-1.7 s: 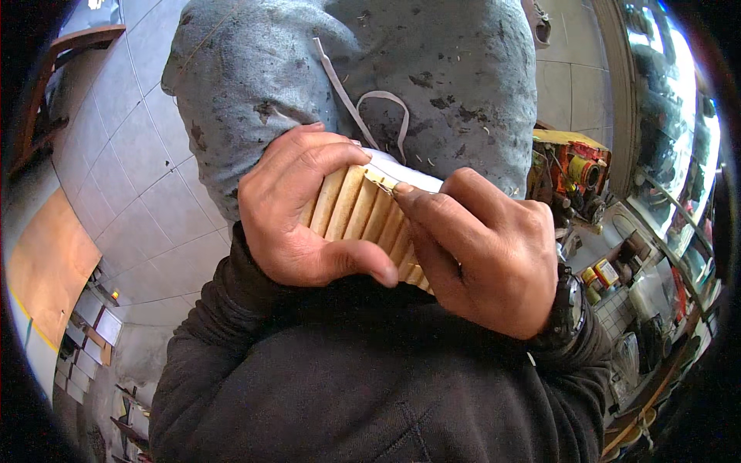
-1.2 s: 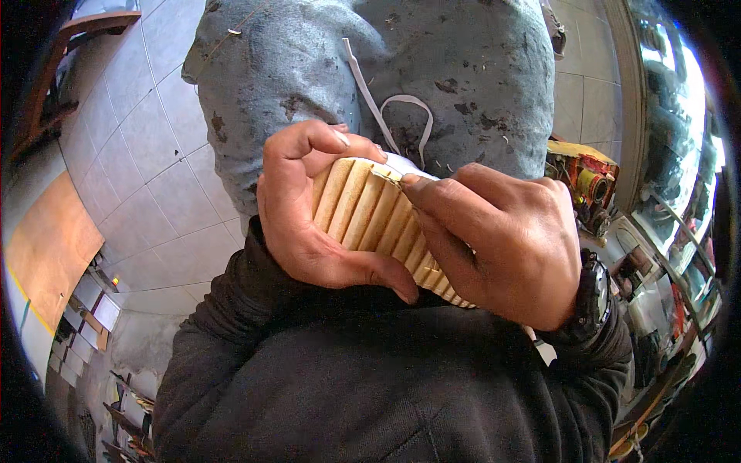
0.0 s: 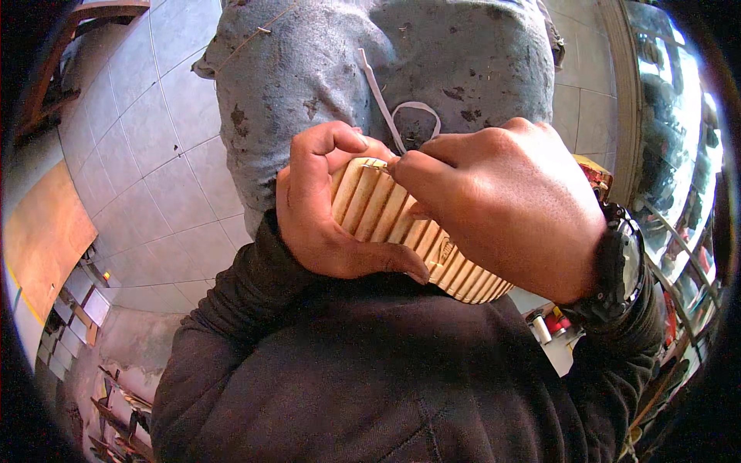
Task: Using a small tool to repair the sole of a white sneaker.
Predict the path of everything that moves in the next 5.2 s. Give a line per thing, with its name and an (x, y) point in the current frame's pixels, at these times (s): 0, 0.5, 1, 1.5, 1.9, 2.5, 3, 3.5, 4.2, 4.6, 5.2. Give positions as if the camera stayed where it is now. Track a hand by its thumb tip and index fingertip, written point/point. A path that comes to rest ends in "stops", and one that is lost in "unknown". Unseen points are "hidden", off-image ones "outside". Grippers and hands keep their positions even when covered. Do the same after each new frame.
white sneaker with tan ribbed sole: (405, 229) (405, 233) (429, 252) (504, 201) (492, 186) (484, 150) (490, 151) (484, 154) (474, 158) (467, 173) (484, 206)
small metal carving tool: (382, 169) (396, 165) (419, 159) (558, 144) (557, 141) (534, 112) (541, 105) (543, 105) (518, 99) (504, 98) (610, 108)
left hand: (415, 278)/(355, 133) (408, 280)/(365, 144) (391, 335)/(421, 65) unknown
right hand: (447, 205)/(432, 176) (435, 201)/(417, 170) (470, 202)/(460, 166) (556, 167)/(556, 137) (553, 178)/(558, 150) (530, 159)/(550, 131) (536, 163)/(555, 110) (558, 163)/(567, 107) (552, 158)/(553, 93) (555, 154)/(549, 88) (626, 151)/(628, 118)

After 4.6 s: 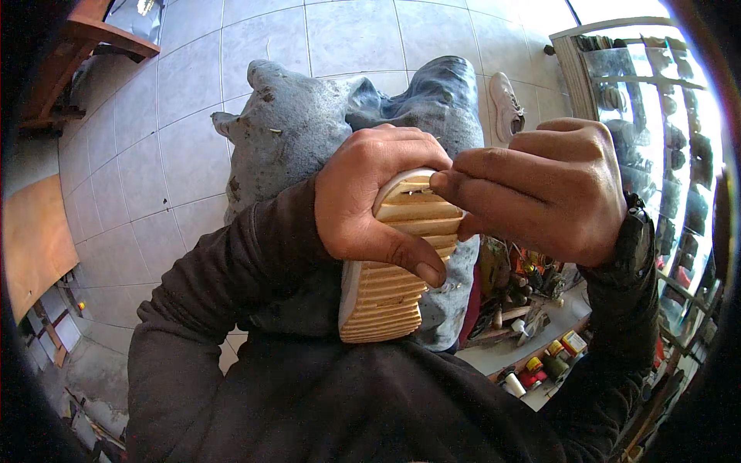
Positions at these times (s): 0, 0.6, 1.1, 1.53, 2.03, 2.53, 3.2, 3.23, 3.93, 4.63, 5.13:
white sneaker with tan ribbed sole: (396, 252) (401, 276) (344, 340) (335, 330) (328, 338) (326, 344) (320, 349) (321, 349) (329, 335) (380, 223) (368, 216)
small metal carving tool: (426, 192) (499, 191) (445, 309) (441, 296) (428, 299) (418, 305) (384, 320) (385, 320) (577, 206) (432, 304) (407, 314)
left hand: (428, 289)/(451, 187) (491, 70)/(482, 167) (477, 257)/(440, 302) (457, 266)/(447, 285) (460, 270)/(445, 294) (457, 280)/(448, 297) (442, 299)/(447, 306) (442, 301)/(447, 307) (470, 277)/(439, 305) (342, 68)/(371, 104) (311, 89)/(357, 113)
right hand: (472, 231)/(461, 180) (523, 219)/(515, 195) (448, 328)/(452, 313) (452, 315)/(453, 302) (448, 312)/(437, 295) (452, 308)/(436, 294) (435, 323)/(416, 308) (434, 323)/(416, 308) (525, 213)/(540, 169) (446, 324)/(451, 304) (417, 333)/(424, 322)

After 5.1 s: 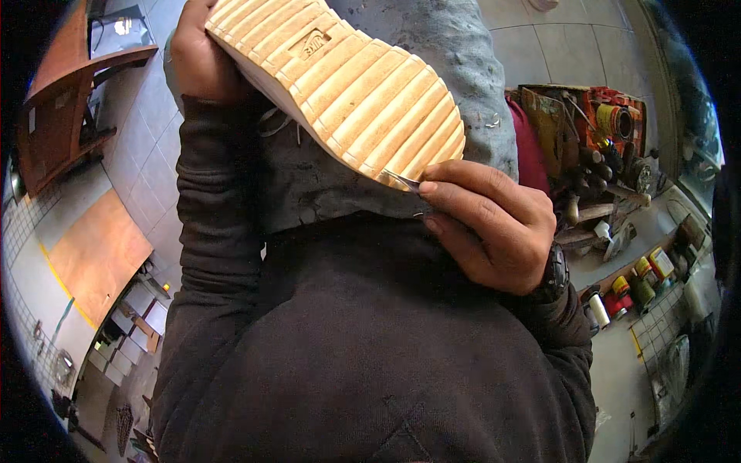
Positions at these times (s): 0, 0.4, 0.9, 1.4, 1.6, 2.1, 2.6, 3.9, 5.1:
white sneaker with tan ribbed sole: (336, 72) (337, 67) (343, 71) (346, 69) (346, 67) (341, 64) (337, 69) (313, 79) (297, 69)
small metal carving tool: (410, 183) (412, 181) (388, 179) (371, 170) (368, 170) (352, 161) (344, 156) (308, 144) (286, 119)
left hand: outside outside outside outside outside outside (223, 4)/outside (183, 31)/(224, 7) (163, 48)/(228, 8)
right hand: (437, 216)/(431, 191) (441, 209)/(433, 189) (420, 203)/(415, 195) (403, 205)/(396, 194) (396, 204)/(391, 193) (378, 199)/(373, 187) (371, 196)/(361, 182) (336, 189)/(322, 171) (311, 152)/(304, 139)

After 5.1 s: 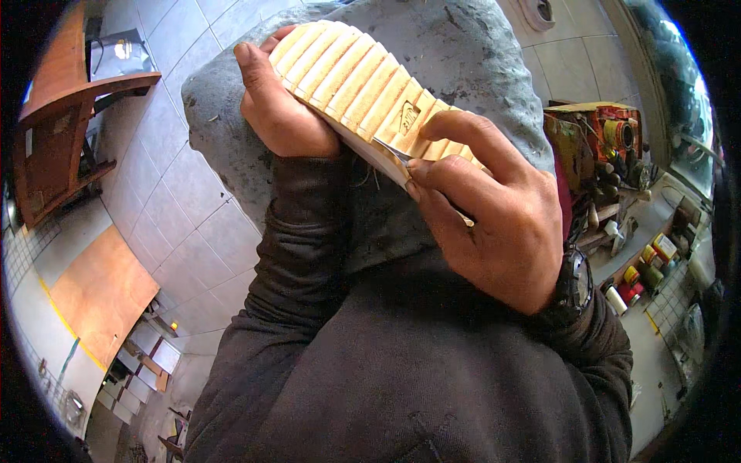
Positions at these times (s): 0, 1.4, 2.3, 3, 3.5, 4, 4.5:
white sneaker with tan ribbed sole: (376, 102) (373, 100) (361, 88) (356, 81) (352, 77) (406, 129) (406, 124)
small metal carving tool: (402, 156) (389, 141) (365, 125) (350, 115) (340, 110) (621, 129) (555, 185)
left hand: (221, 60)/(293, 27) (211, 67)/(289, 28) (202, 82)/(288, 28) (200, 88)/(290, 29) (205, 96)/(293, 31) (199, 95)/(293, 27) (207, 53)/(301, 7)
right hand: (428, 189)/(427, 177) (418, 173)/(417, 160) (399, 158)/(399, 140) (386, 147)/(388, 130) (375, 146)/(373, 114) (587, 137)/(595, 100) (529, 185)/(544, 148)

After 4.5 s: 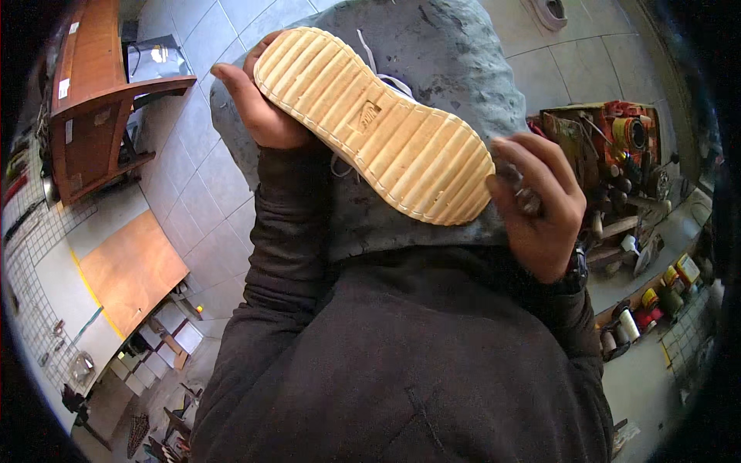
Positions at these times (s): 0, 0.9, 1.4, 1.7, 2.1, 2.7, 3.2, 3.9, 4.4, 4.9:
white sneaker with tan ribbed sole: (373, 125) (373, 129) (370, 65) (396, 47) (367, 72) (368, 70) (370, 75) (370, 79) (359, 73) (352, 66)
small metal carving tool: (515, 179) (553, 243) (571, 130) outside (498, 40) (424, 159) (413, 155) (382, 145) (373, 142) (369, 130)
left hand: (202, 80)/(277, 33) (229, 49)/(293, 27) (197, 115)/(213, 62) (222, 143)/(298, 68) (370, 107)/(364, 67) (330, 59)/(363, 47) (327, 58)/(368, 44) (302, 70)/(351, 49) (300, 79)/(348, 58) (311, 76)/(353, 72)
right hand: (489, 181)/(496, 138) (515, 204)/(511, 180) (547, 99)/(530, 51) outside outside (443, 189)/(432, 156) (438, 184)/(419, 152) (413, 175)/(397, 153) (394, 175)/(383, 152) (386, 162)/(382, 138)

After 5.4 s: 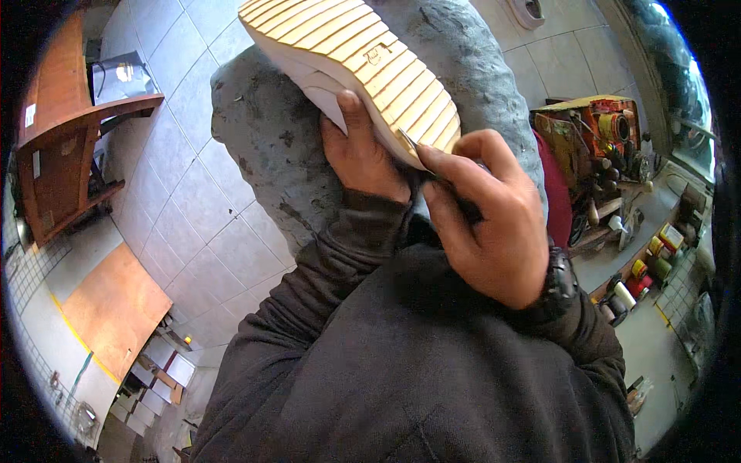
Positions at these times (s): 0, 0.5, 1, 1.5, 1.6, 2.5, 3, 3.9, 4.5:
white sneaker with tan ribbed sole: (350, 67) (358, 95) (344, 95) (338, 96) (338, 96) (337, 94) (334, 95) (325, 91) (389, 148)
small metal carving tool: (413, 146) (445, 164) (428, 145) (407, 130) (407, 130) (399, 111) (390, 98) (366, 79) (463, 140)
left hand: (355, 91)/(361, 77) (387, 139)/(368, 110) (380, 137)/(357, 119) (380, 139)/(352, 118) (381, 142)/(353, 119) (383, 150)/(356, 129) (388, 153)/(356, 132) (378, 138)/(363, 115) (388, 181)/(401, 178)
right hand: (436, 186)/(428, 155) (469, 195)/(475, 179) (449, 173)/(451, 153) (435, 163)/(436, 147) (435, 161)/(435, 144) (422, 138)/(426, 129) (416, 121)/(420, 114) (395, 96)/(406, 89) (488, 182)/(479, 155)

